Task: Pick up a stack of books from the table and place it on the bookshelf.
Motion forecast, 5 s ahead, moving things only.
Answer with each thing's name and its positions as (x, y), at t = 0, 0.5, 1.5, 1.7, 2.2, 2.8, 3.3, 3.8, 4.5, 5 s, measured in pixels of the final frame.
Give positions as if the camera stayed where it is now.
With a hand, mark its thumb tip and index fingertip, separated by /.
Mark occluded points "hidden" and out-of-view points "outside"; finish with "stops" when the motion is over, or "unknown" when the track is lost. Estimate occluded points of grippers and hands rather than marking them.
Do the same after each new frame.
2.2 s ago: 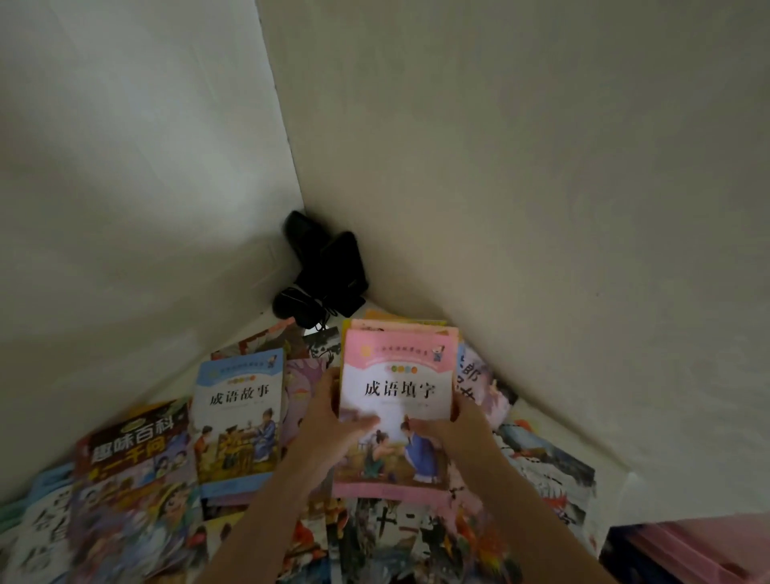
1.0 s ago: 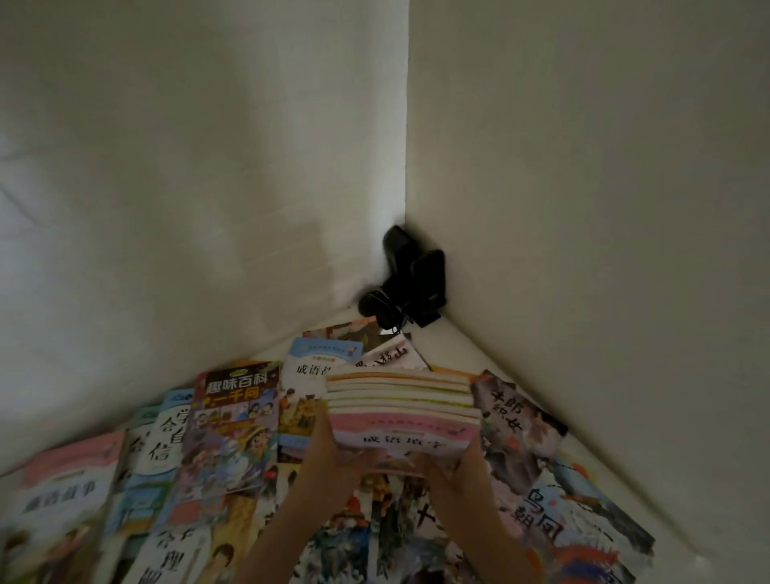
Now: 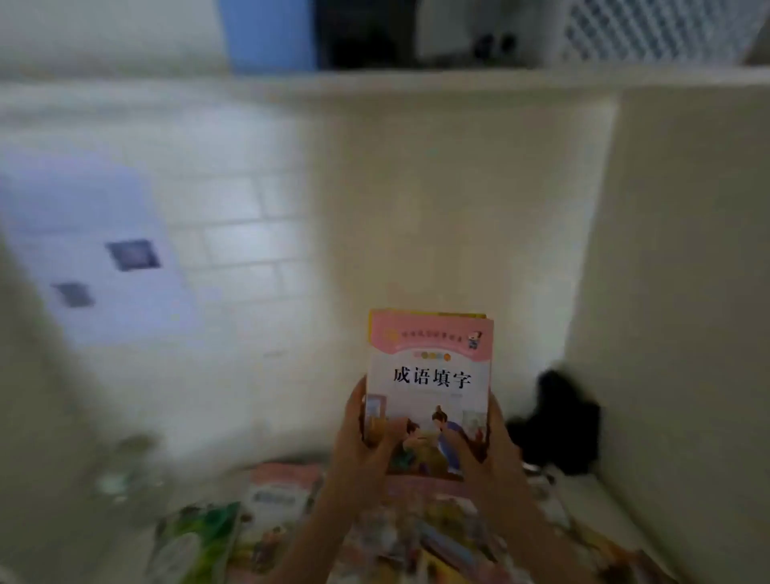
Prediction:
stack of books with pink cover: (428, 397) outside outside outside outside hidden hidden hidden hidden hidden
green book: (192, 544) (192, 544) (192, 544) (192, 544) (192, 544) (192, 544) (192, 544) (172, 582) (236, 532) (364, 481)
pink idiom story book: (274, 512) (274, 512) (274, 512) (274, 512) (274, 512) (274, 512) (274, 512) (263, 511) outside (361, 564)
left hand: (399, 421)/(378, 375) outside outside outside outside (209, 504)/(219, 484) (251, 510)/(230, 492) outside (226, 555)/(228, 519) (346, 499)/(350, 495)
right hand: (445, 427)/(464, 379) outside outside outside outside (256, 487)/(267, 497) (281, 524)/(296, 509) (268, 513)/(297, 484) (269, 545)/(275, 525) (402, 513)/(397, 484)

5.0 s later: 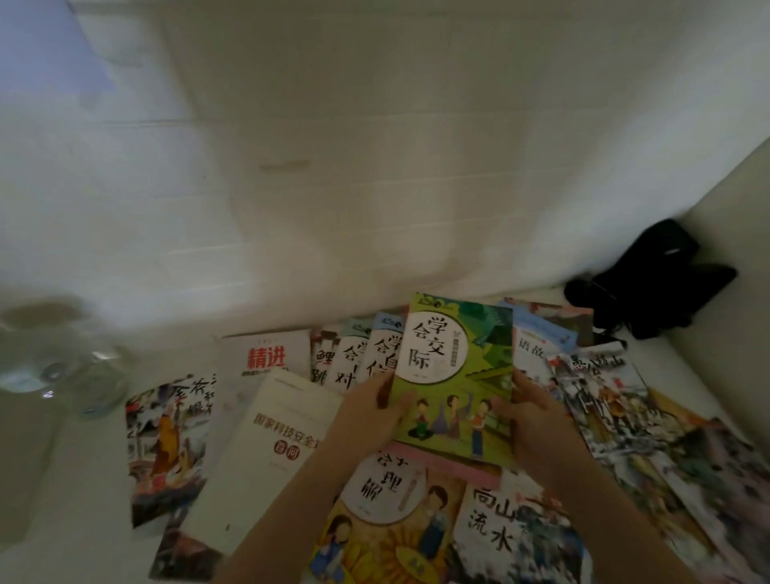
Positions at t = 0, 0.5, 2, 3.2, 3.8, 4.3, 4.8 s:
green book: (457, 379) (455, 372) (287, 470) (522, 482) (502, 506) stops
pink idiom story book: (445, 467) (457, 442) hidden hidden hidden hidden hidden
yellow sunflower book: (387, 518) (387, 518) (387, 518) (403, 518) (427, 399) (482, 374) (479, 369)
blue idiom story book: (541, 349) (541, 349) (541, 349) (541, 349) (541, 349) (559, 338) (519, 305)
left hand: (412, 389)/(410, 379) (407, 366)/(385, 364) (264, 482)/(234, 447) (404, 507)/(364, 445) (413, 375)/(387, 339) (479, 353)/(460, 319) (466, 337)/(458, 333)
right hand: (490, 404)/(483, 371) (475, 375)/(483, 379) (296, 490)/(320, 470) (578, 502)/(583, 478) (586, 469)/(600, 436) (552, 393)/(548, 386) (515, 374)/(534, 359)

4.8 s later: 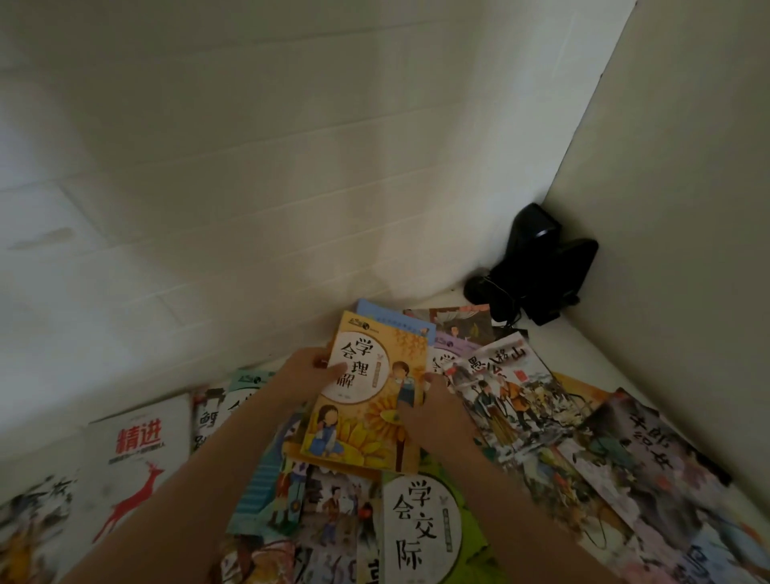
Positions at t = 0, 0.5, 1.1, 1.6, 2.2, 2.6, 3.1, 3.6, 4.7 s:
yellow sunflower book: (367, 395) (415, 330) (449, 558) (480, 563) (431, 511) (444, 484) outside hidden hidden
blue idiom story book: (397, 319) (453, 244) (436, 436) (478, 430) hidden hidden hidden hidden hidden
left hand: (350, 364)/(345, 361) (382, 332)/(359, 284) (418, 540)/(358, 498) (472, 573)/(421, 512) (407, 556)/(361, 484) (400, 533)/(369, 466) unknown
right hand: (402, 393)/(427, 370) (426, 350)/(438, 333) (475, 558)/(524, 504) (496, 575)/(502, 539) (443, 552)/(455, 528) (452, 525)/(476, 477) outside unknown

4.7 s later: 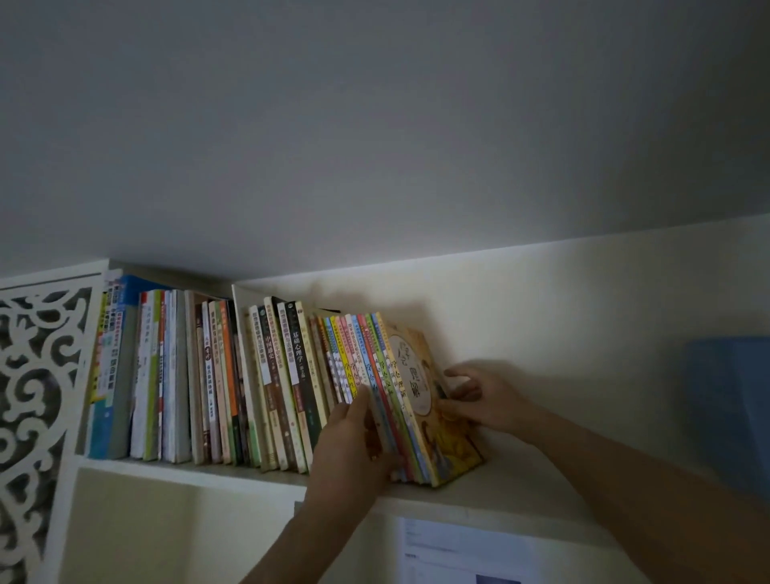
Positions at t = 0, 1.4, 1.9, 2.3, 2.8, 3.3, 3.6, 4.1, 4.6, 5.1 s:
yellow sunflower book: (427, 403) (389, 347) stops
left hand: (401, 450)/(371, 377) outside outside outside outside outside outside outside outside outside
right hand: (438, 403)/(443, 375) outside outside outside outside outside outside outside outside outside

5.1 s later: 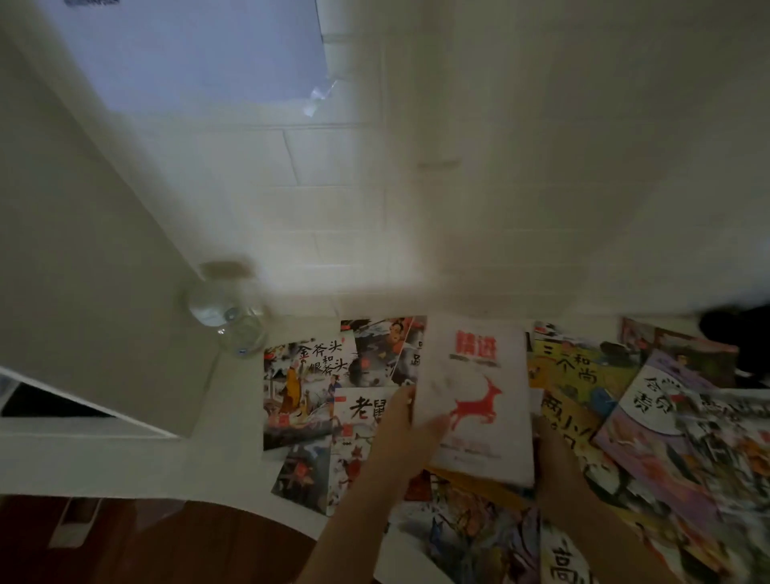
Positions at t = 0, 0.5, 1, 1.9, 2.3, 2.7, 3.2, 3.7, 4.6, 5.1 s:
white book with red deer: (473, 397) (527, 454) (723, 541) (720, 498) hidden hidden hidden hidden hidden hidden
orange idiom story book: (493, 490) (528, 360) (732, 500) (755, 374) hidden hidden hidden hidden hidden hidden
left hand: (448, 416)/(436, 393) (495, 442)/(469, 395) (663, 525)/(666, 464) (649, 485)/(636, 439) unknown
right hand: (517, 414)/(496, 414) (539, 460)/(545, 436) (721, 568)/(745, 529) (752, 559)/(764, 511) (256, 568)/(259, 290) unknown

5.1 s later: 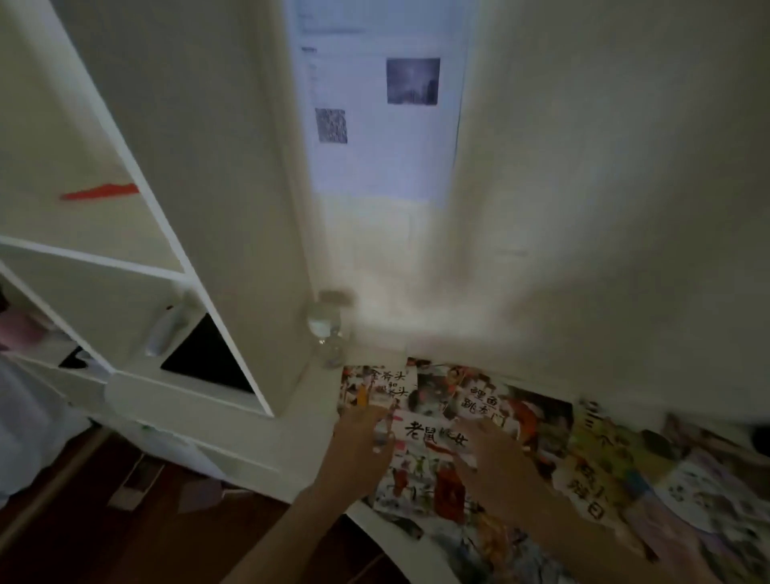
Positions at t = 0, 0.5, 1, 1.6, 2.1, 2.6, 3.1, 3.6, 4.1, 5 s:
golden axe picture book: (375, 391) (381, 389) (352, 358) (413, 415) (428, 457) (383, 440) (362, 401) (518, 437) (489, 415) (414, 387)
left hand: (392, 438)/(392, 414) (385, 410)/(340, 392) (334, 381)/(327, 367) (405, 441)/(391, 433) (407, 468)/(356, 430) (366, 446)/(352, 434) (353, 417)/(337, 392) (440, 400)/(400, 383) (460, 396)/(428, 377) (413, 405)/(399, 374)
right hand: (449, 447)/(445, 413) (412, 476)/(457, 453) (416, 481)/(459, 453) (492, 431)/(458, 433) (453, 478)/(490, 453) (453, 469)/(477, 448) (446, 425)/(419, 437) (531, 447)/(544, 457) (506, 444)/(529, 457) (437, 410)/(444, 403)

